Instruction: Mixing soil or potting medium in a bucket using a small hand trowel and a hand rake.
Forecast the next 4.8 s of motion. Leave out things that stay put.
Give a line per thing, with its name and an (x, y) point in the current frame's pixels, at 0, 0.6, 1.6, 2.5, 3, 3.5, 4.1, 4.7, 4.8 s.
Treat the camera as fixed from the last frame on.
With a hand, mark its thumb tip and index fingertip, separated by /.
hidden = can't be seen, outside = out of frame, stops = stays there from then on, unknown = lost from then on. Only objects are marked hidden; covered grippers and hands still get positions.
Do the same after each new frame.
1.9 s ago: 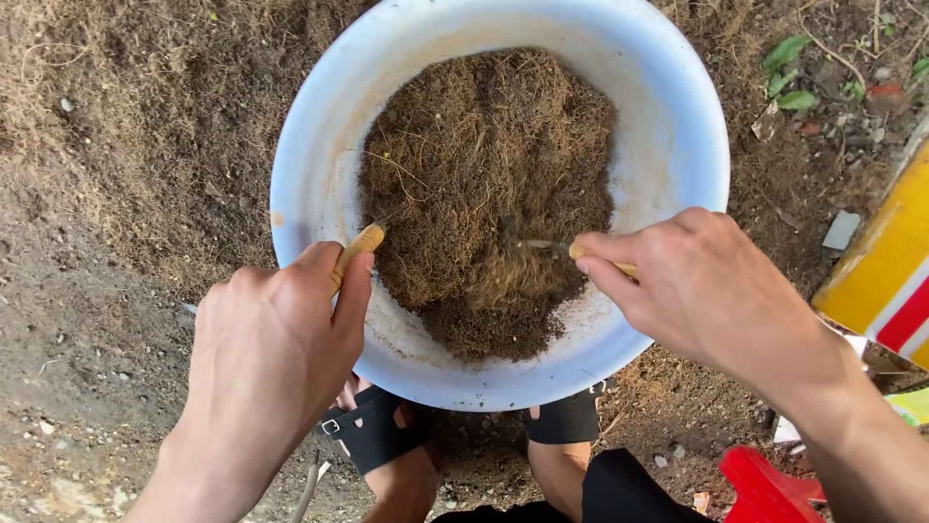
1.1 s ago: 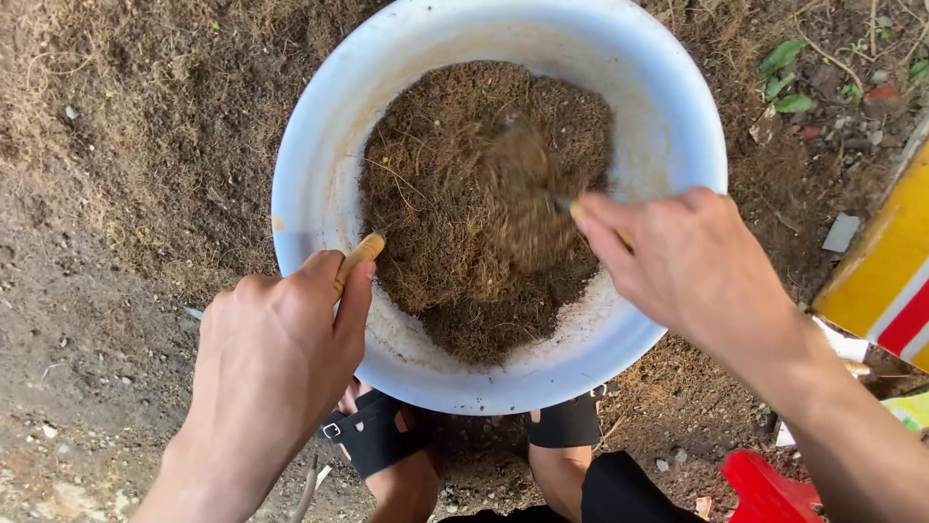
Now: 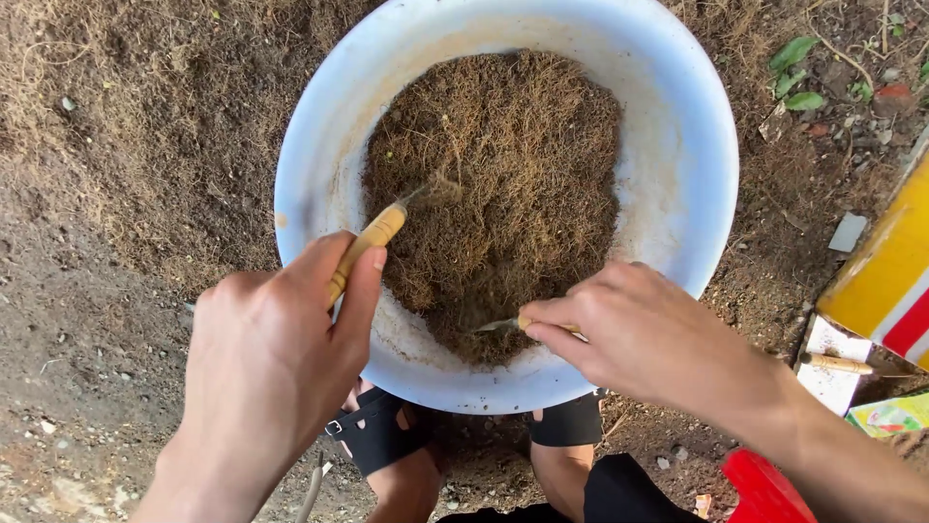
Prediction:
small wooden-handled trowel: (520, 323) (543, 246) (525, 272) (606, 194) (613, 187) (620, 192) (643, 196) (634, 203) (624, 237)
small wooden-handled hand rake: (383, 228) (368, 266) (375, 283) hidden hidden hidden (477, 216) hidden hidden
left hand: (375, 256)/(343, 297) (372, 271)/(324, 337) (346, 306)/(327, 339) (467, 256)/(469, 252) (490, 335)/(520, 330) (456, 273)/(465, 265) (383, 208)/(485, 230) (451, 230)/(460, 223) (462, 209)/(460, 222)
right hand: (531, 340)/(521, 324) (560, 257)/(551, 252) (605, 281)/(560, 284) (616, 199)/(631, 217) (621, 199)/(629, 176) (633, 206)/(630, 182) (653, 202)/(661, 182) (645, 208)/(651, 190) (652, 245)/(638, 229)

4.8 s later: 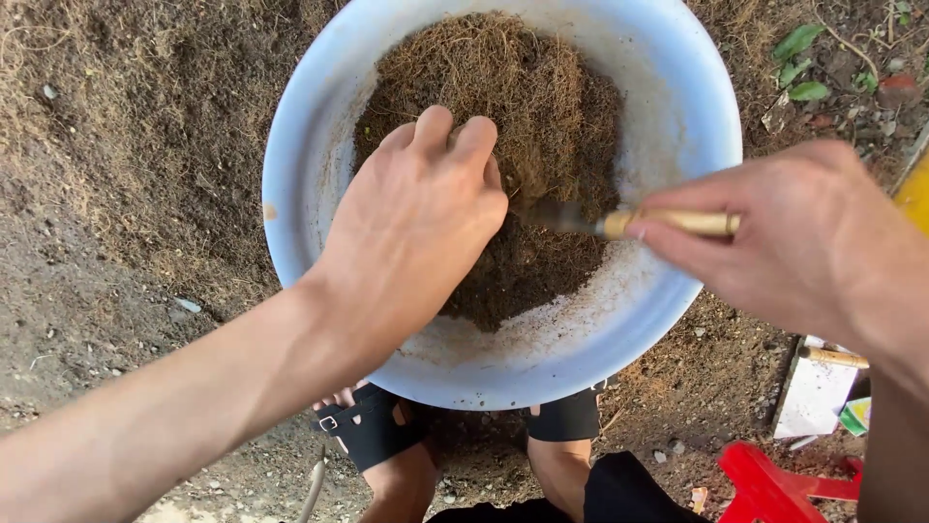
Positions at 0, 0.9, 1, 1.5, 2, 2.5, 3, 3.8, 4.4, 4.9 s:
small wooden-handled trowel: (621, 224) (604, 182) (607, 181) (624, 176) (625, 182) (626, 185) (621, 187) (638, 186) (623, 195) (554, 227)
small wooden-handled hand rake: hidden hidden hidden hidden (444, 160) (473, 237) hidden hidden (455, 250) (428, 70)
left hand: (454, 194)/(453, 207) (482, 276)/(484, 271) (439, 230)/(461, 210) (359, 123)/(375, 123) (418, 157)/(412, 157) (405, 236)/(455, 229) (427, 274)/(433, 275) (426, 140)/(445, 129) (403, 237)/(429, 263) (401, 68)/(382, 63)
right hand: (650, 231)/(636, 215) (613, 189)/(616, 167) (616, 191)/(626, 173) (629, 184)/(647, 157) (629, 189)/(628, 171) (639, 191)/(639, 167) (631, 197)/(632, 176) (641, 196)/(649, 172) (636, 208)/(637, 183) (558, 242)/(560, 254)

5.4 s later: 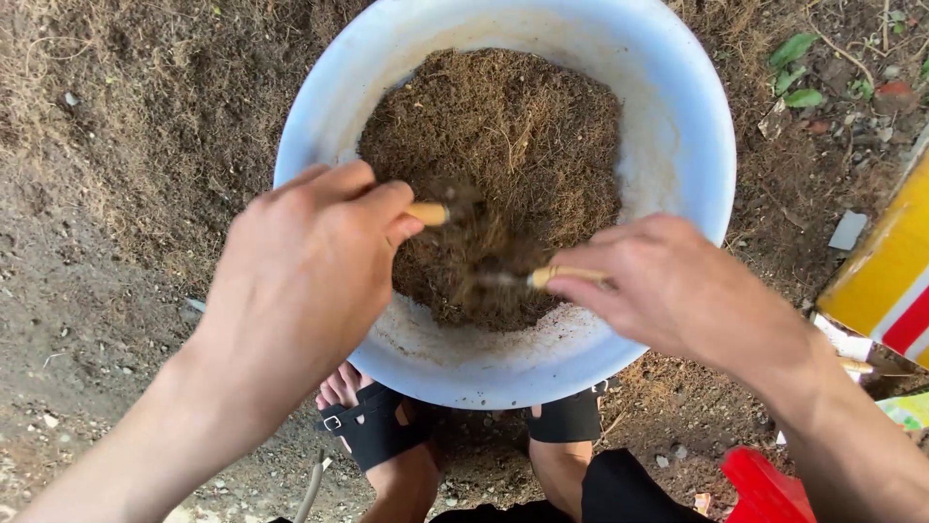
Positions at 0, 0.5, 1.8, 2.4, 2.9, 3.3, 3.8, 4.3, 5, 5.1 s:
small wooden-handled trowel: (540, 278) (544, 225) (526, 223) (524, 215) (513, 181) (481, 178) (476, 180) (496, 181) (480, 176) (478, 178)
small wooden-handled hand rake: (427, 214) (400, 221) (404, 212) (399, 212) (369, 214) (362, 199) (363, 203) (357, 204) (369, 196) (370, 198)
left hand: (399, 214)/(397, 222) (370, 204)/(341, 278) (365, 202)/(380, 275) (366, 204)/(369, 281) (346, 227)/(305, 267) (355, 209)/(314, 237) (341, 205)/(318, 223) (349, 207)/(312, 237) (358, 198)/(334, 230) (359, 200)/(337, 231)
right hand: (547, 292)/(533, 281) (575, 237)/(569, 214) (552, 249)/(545, 212) (554, 235)/(533, 215) (554, 206)/(539, 172) (512, 200)/(505, 181) (509, 200)/(493, 169) (524, 203)/(516, 166) (509, 200)/(497, 164) (510, 205)/(493, 171)

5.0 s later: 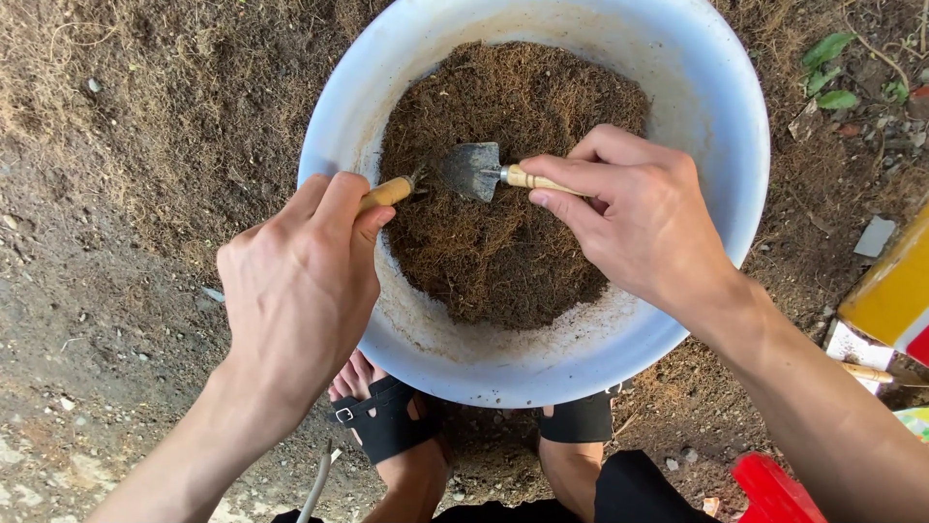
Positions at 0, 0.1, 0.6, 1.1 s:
small wooden-handled trowel: (504, 174) (502, 176) (519, 173) (527, 186)
small wooden-handled hand rake: (390, 192) (392, 193) (370, 191) (367, 197)
left hand: (380, 194)/(355, 226) (381, 195)/(358, 226) (356, 193)/(324, 229) (356, 200)/(318, 236)
right hand: (532, 199)/(522, 162) (533, 204)/(518, 169) (555, 199)/(529, 168) (637, 200)/(544, 173)

